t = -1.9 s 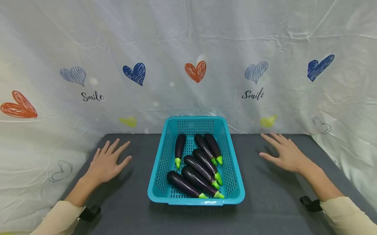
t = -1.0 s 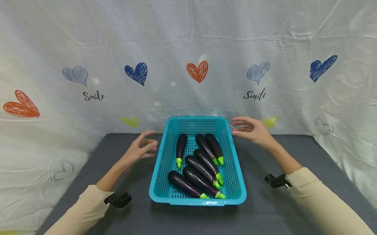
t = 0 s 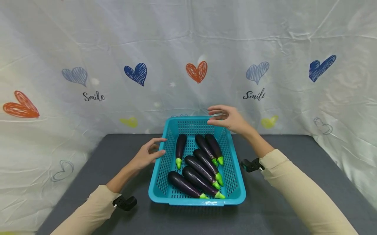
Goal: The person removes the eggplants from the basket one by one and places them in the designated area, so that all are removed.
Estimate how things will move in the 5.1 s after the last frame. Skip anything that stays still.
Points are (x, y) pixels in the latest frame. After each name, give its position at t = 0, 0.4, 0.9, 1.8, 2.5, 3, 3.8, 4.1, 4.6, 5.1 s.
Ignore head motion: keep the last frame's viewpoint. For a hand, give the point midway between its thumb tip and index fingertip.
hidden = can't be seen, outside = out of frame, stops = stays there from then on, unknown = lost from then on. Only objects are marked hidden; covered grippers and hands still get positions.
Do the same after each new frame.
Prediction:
purple eggplant with green stem: (181, 149) (181, 149) (181, 149) (181, 149) (181, 149) (178, 150) (177, 150) (177, 148) (177, 140) (178, 128)
right hand: (208, 116) (193, 117) (184, 123) (176, 134) (175, 138) (175, 141) (175, 140) (175, 138) (175, 129) (177, 117)

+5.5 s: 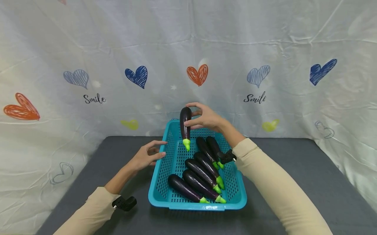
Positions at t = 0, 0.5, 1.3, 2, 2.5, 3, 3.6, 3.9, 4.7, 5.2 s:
purple eggplant with green stem: (186, 126) (204, 125) (229, 128) (245, 130) (252, 136) (251, 146) (245, 149) stops
right hand: (185, 115) (203, 112) (230, 116) (247, 118) (254, 125) (252, 135) (245, 138) (243, 139) (242, 139) (246, 139)

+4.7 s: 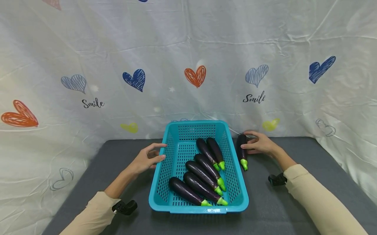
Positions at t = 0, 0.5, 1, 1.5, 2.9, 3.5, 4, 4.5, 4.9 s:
right hand: (242, 140) (246, 139) (250, 134) (246, 134) (219, 118) (206, 117) (195, 119) (188, 122) (186, 128)

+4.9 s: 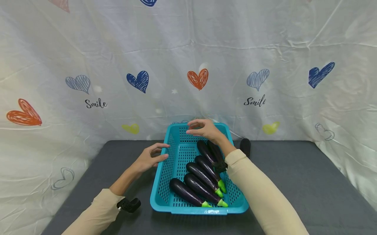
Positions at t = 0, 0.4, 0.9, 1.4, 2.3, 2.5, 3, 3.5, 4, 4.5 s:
purple eggplant with green stem: (207, 153) (207, 153) (207, 153) (207, 153) (204, 154) (202, 153) (202, 153) (200, 151) (198, 148) (195, 141)
right hand: (187, 129) (188, 135) (189, 138) (191, 139) (191, 144) (189, 144) (189, 143) (186, 141) (185, 137) (185, 129)

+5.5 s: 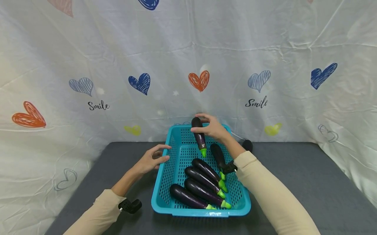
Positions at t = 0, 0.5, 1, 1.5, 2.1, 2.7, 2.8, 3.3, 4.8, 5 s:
purple eggplant with green stem: (199, 135) (207, 132) (216, 130) (226, 127) (238, 127) (248, 133) (251, 135) (260, 142) (261, 153) (261, 153)
right hand: (192, 122) (201, 119) (210, 117) (223, 113) (237, 116) (249, 122) (252, 124) (261, 132) (261, 143) (261, 144)

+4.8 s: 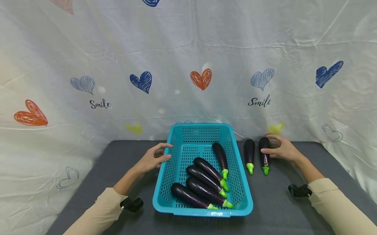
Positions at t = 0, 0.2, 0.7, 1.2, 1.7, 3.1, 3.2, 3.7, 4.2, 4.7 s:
right hand: (263, 143) (263, 144) (261, 143) (261, 143) (266, 134) (225, 120) (220, 120) (202, 121) (190, 127) (189, 138)

